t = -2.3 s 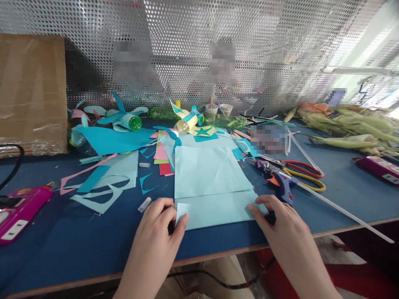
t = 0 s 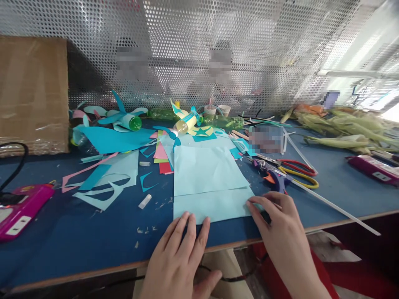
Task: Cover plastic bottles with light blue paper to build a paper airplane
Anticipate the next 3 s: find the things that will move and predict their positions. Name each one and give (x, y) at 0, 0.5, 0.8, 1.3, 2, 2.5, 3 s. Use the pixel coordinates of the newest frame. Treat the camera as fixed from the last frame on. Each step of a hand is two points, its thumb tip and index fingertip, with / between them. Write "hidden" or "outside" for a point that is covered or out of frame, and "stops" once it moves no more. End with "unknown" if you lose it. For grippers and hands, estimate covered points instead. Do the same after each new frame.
light blue paper sheet with folded edge: (212, 202) (215, 201) (214, 201) (210, 201) (211, 188) (206, 168) (200, 178)
smaller flat light blue paper sheet: (207, 169) (207, 169) (207, 169) (207, 169) (194, 149) (97, 123) (82, 128)
left hand: (218, 268)/(210, 221) (211, 261)/(207, 223) (212, 262)/(208, 219) (213, 257)/(209, 219) (208, 254)/(210, 221) (200, 249)/(207, 220) (208, 250)/(208, 217)
right hand: (252, 205)/(250, 202) (221, 249)/(212, 224) (250, 239)/(241, 215) (248, 198)/(239, 184) (217, 160)/(211, 154) (134, 134)/(129, 128) (183, 178)/(181, 171)

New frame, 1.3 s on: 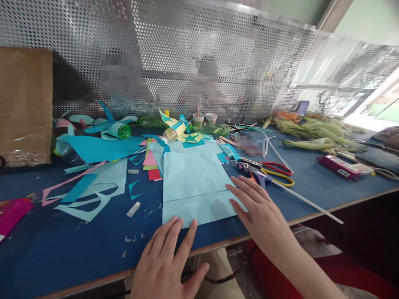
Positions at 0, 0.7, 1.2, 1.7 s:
light blue paper sheet with folded edge: (198, 204) (199, 193) (194, 173) (189, 183)
smaller flat light blue paper sheet: (195, 174) (181, 156) (86, 134) (71, 139)
left hand: (202, 259)/(197, 222) (198, 258)/(199, 224) (189, 254)/(196, 223) (197, 254)/(197, 221)
right hand: (233, 199)/(225, 187) (204, 166)/(199, 160) (123, 143)/(119, 137) (172, 184)/(170, 178)

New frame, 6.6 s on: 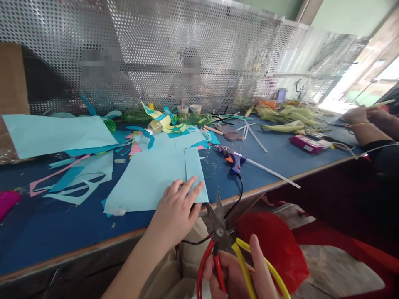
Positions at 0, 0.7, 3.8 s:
light blue paper sheet with folded edge: (159, 174) (158, 173) (166, 165)
scissors with red and yellow handles: hidden (220, 234) (226, 222)
left hand: (196, 201)/(202, 183) (197, 201)/(207, 184) (208, 208)/(213, 182)

